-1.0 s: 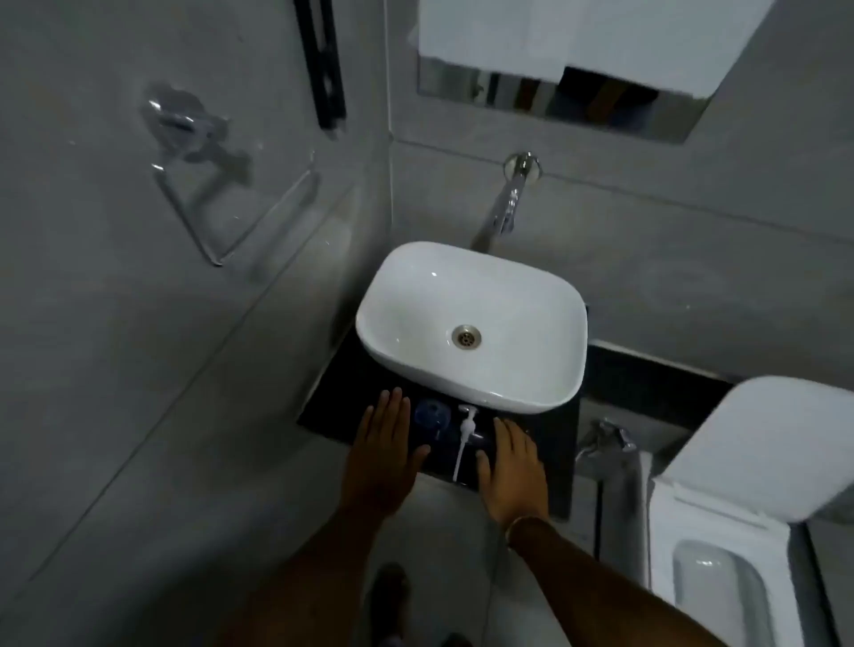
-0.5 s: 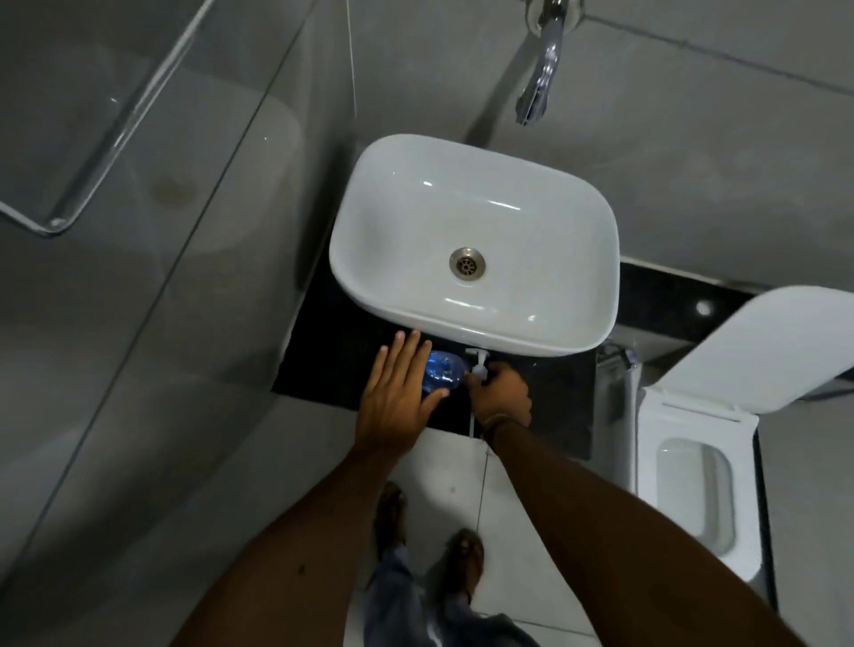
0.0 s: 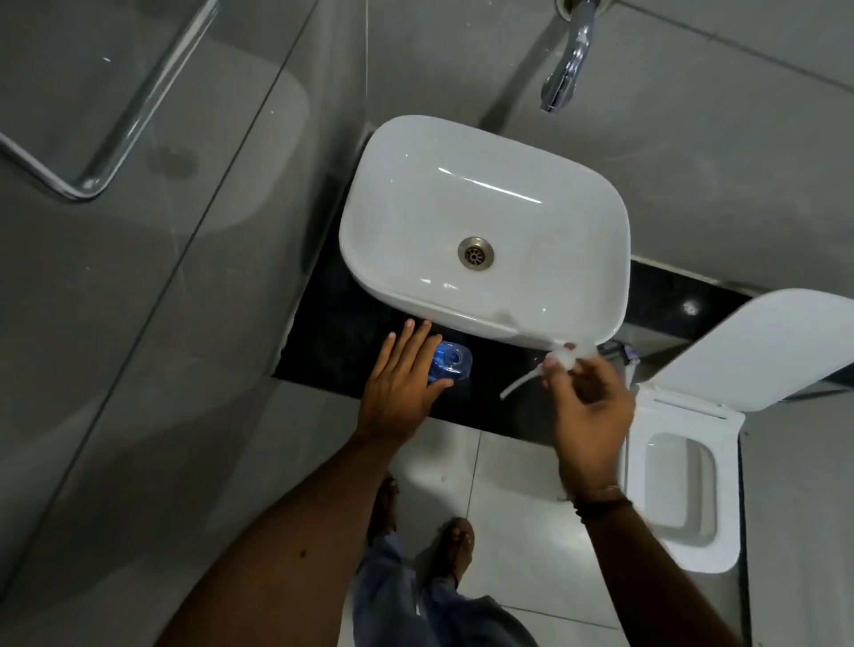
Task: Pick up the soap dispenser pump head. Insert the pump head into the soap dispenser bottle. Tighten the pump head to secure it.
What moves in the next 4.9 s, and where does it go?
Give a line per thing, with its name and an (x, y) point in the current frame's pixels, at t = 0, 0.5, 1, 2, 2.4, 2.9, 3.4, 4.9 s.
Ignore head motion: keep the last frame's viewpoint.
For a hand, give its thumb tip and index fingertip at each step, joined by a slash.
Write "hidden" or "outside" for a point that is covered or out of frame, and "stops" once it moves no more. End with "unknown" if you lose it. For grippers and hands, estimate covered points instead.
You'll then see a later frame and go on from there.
white soap pump head with tube: (558, 359) (506, 336) (457, 357) (455, 353) (458, 353) (458, 353) (456, 359) (436, 346)
left hand: (451, 375)/(432, 335) (448, 375)/(430, 334) (447, 375)/(431, 334) (448, 372)/(429, 335) (447, 375)/(429, 338) (441, 372)/(429, 335) (446, 375)/(428, 337) (424, 366)/(406, 328)
right hand: (550, 364)/(559, 354) (498, 342)/(508, 320) (451, 366)/(456, 341) (444, 382)/(458, 342) (450, 370)/(472, 358) (443, 363)/(458, 357) (461, 359)/(453, 334) (433, 375)/(446, 337)

